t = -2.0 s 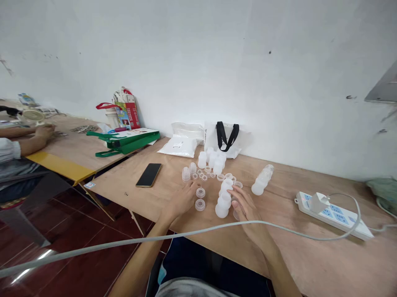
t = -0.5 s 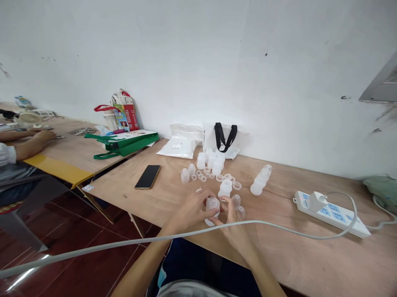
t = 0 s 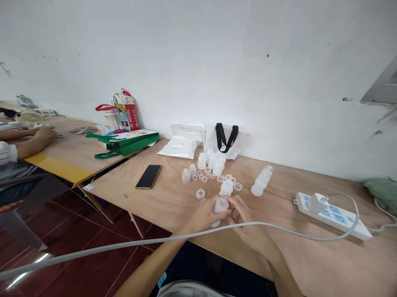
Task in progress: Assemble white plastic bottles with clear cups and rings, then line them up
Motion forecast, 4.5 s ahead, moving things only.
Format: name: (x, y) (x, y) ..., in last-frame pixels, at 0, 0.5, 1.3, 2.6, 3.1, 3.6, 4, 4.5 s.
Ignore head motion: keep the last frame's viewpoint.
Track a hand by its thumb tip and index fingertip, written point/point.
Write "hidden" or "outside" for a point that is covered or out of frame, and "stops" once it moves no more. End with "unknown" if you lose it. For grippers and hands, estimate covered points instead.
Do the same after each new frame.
white plastic bottle: (216, 217) (227, 215) (219, 209) (215, 204) (218, 203) (216, 200) (217, 200) (220, 204)
clear screw ring with teat: (221, 204) (237, 211) (239, 213) (232, 211) (239, 212) (238, 210) (237, 206) (242, 206)
left hand: (230, 212)/(227, 205) (236, 226)/(231, 214) (224, 200)/(218, 194) (213, 188)/(209, 198) (216, 191)/(212, 198) (214, 190)/(212, 193) (216, 191)/(212, 193) (221, 210)/(214, 195)
right hand: (227, 218)/(222, 199) (233, 214)/(234, 206) (233, 218)/(235, 209) (228, 216)/(222, 207) (228, 212)/(230, 204) (231, 215)/(231, 199) (231, 210)/(229, 201) (236, 209)/(230, 197)

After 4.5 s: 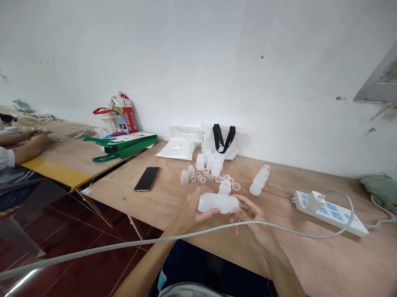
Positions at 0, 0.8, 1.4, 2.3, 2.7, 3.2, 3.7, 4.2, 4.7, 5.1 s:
white plastic bottle: (217, 204) (215, 212) (213, 209) (210, 215) (210, 215) (210, 215) (210, 215) (210, 215) (210, 215) (214, 211)
white plastic bottle: (225, 188) (225, 188) (225, 188) (225, 188) (225, 188) (228, 189) (241, 235) (233, 227) (247, 225) (254, 219)
clear screw ring with teat: (239, 206) (224, 207) (215, 200) (215, 201) (215, 201) (215, 201) hidden hidden hidden (214, 200)
clear screw ring with teat: (199, 194) (199, 194) (199, 194) (200, 192) (193, 183) (197, 196) (220, 210) (229, 213) (254, 200) (260, 196)
left hand: (219, 210)/(212, 195) (220, 227)/(220, 208) (219, 222)/(222, 193) (205, 193)/(202, 191) (200, 182)/(198, 179) (211, 198)/(207, 192) (234, 222)/(225, 204) (237, 219)/(236, 208) (237, 219)/(227, 212) (220, 216)/(212, 198)
right hand: (234, 208)/(228, 197) (236, 200)/(232, 198) (236, 198)/(233, 195) (236, 199)/(233, 192) (232, 197)/(232, 183) (233, 189)/(232, 189) (230, 223)/(236, 207) (223, 223)/(229, 197) (243, 201)/(248, 192) (250, 194)/(256, 189)

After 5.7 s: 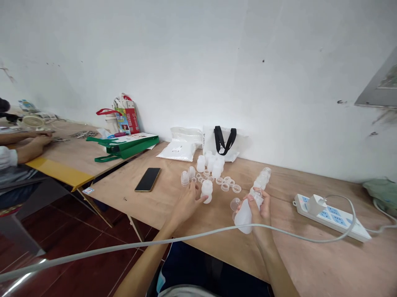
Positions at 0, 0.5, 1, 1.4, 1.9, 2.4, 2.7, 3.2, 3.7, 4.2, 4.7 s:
white plastic bottle: (207, 192) (207, 186) (207, 186) (207, 186) (207, 186) (208, 190) (212, 182) stops
white plastic bottle: (246, 214) (235, 198) (221, 194) (218, 192) (222, 197) (231, 182) (234, 180) (233, 181) (230, 187) stops
clear screw ring with teat: (207, 184) (208, 183) (208, 183) (208, 183) (208, 183) (208, 183) (213, 175) hidden hidden hidden hidden
clear screw ring with teat: (256, 197) (242, 182) (237, 186) (237, 189) (242, 197) (247, 185) (250, 184) (250, 186) (248, 191) stops
left hand: (206, 196)/(200, 191) (231, 212)/(228, 203) (221, 199)/(218, 193) (218, 197)/(214, 188) (221, 204)/(215, 191) (210, 196)/(205, 185) (211, 190)/(207, 184) (228, 181)/(223, 173) (228, 184)/(224, 184) stops
right hand: (248, 195)/(255, 190) (235, 184)/(239, 177) (236, 188)/(231, 183) (236, 192)/(233, 186) (229, 201)/(228, 191) (241, 185)/(242, 180) (243, 183)/(244, 180) (244, 185)/(245, 181) (238, 195)/(242, 184) (243, 185)/(242, 200) (246, 184)/(240, 188)

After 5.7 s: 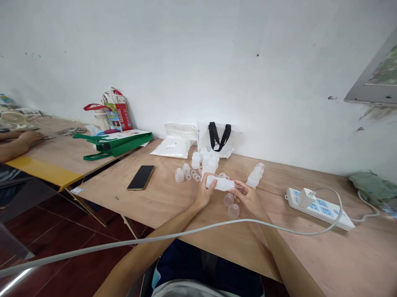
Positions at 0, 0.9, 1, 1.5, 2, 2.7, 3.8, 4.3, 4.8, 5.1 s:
white plastic bottle: (206, 175) (206, 175) (206, 175) (206, 175) (206, 175) (209, 177) hidden hidden (207, 188) (208, 188)
white plastic bottle: (220, 184) (221, 184) (222, 184) (225, 186) (219, 195) (218, 189) stops
clear screw ring with teat: hidden hidden hidden hidden (207, 170) (211, 170) hidden hidden (211, 179) (211, 179)
clear screw ring with teat: (236, 186) (239, 187) (239, 187) (242, 184) (228, 189) (223, 180) stops
clear plastic cup cap: (228, 200) (228, 200) (228, 200) (228, 200) (228, 200) (228, 200) (229, 200) (235, 192) stops
left hand: (217, 179)/(215, 180) (218, 179)/(216, 180) (217, 179)/(218, 181) (224, 187)/(221, 184) (219, 197)/(217, 195) (211, 176)/(207, 168) unknown
right hand: (231, 189)/(230, 182) (234, 187)/(233, 183) (232, 190)/(233, 183) (237, 186)/(236, 180) (223, 193)/(223, 185) (221, 189)/(225, 175) (227, 203)/(227, 197) (231, 193)/(230, 191) (231, 194)/(229, 191) (229, 196)/(230, 189)

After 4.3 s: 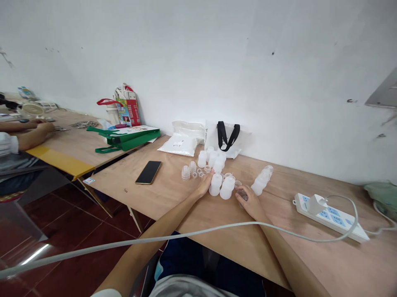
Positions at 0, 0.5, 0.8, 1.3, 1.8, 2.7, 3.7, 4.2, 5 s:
white plastic bottle: hidden (216, 187) (216, 186) (219, 181) (221, 184) (224, 196) (212, 178) stops
clear screw ring with teat: hidden (218, 178) (218, 178) (223, 177) (233, 182) (230, 196) (212, 173) stops
clear plastic cup cap: (241, 193) (242, 194) (242, 195) (243, 191) (246, 186) (236, 197) (212, 172) (213, 170) (213, 168)
clear plastic cup cap: (239, 212) (239, 212) (239, 212) (239, 212) (239, 212) hidden (246, 194) stops
right hand: (237, 194)/(236, 192) (237, 195)/(235, 192) (235, 196)/(235, 190) (240, 192)/(239, 186) (246, 190)/(249, 184) (232, 199)/(232, 192) (242, 191)/(241, 192) (241, 194)/(244, 192) (238, 194)/(241, 192)

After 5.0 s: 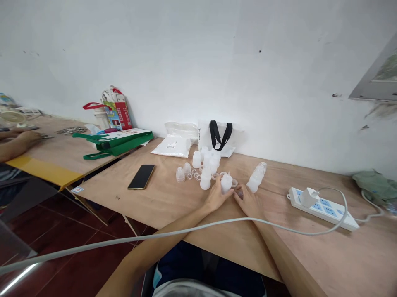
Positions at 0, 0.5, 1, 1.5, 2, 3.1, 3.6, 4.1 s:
white plastic bottle: (226, 185) (231, 193) (228, 195) (226, 197) (226, 196) (228, 194) (227, 189) (224, 187)
clear screw ring with teat: (227, 178) (242, 189) (238, 192) (236, 195) hidden (231, 184) (228, 179) (227, 178)
clear plastic cup cap: (239, 192) (251, 188) (244, 191) (241, 194) (238, 190) (232, 182) (229, 177) (228, 175)
left hand: (233, 191)/(226, 176) (236, 201)/(234, 190) (234, 203)/(232, 192) (234, 206)/(231, 194) (235, 203)/(230, 189) (230, 201)/(228, 190) (199, 170)/(204, 170) unknown
right hand: (234, 192)/(237, 191) (255, 179)/(254, 185) (239, 187)/(238, 190) (235, 188)/(235, 193) (234, 185)/(235, 191) (224, 191)/(229, 180) (222, 195)/(224, 182) (229, 193)/(224, 183)

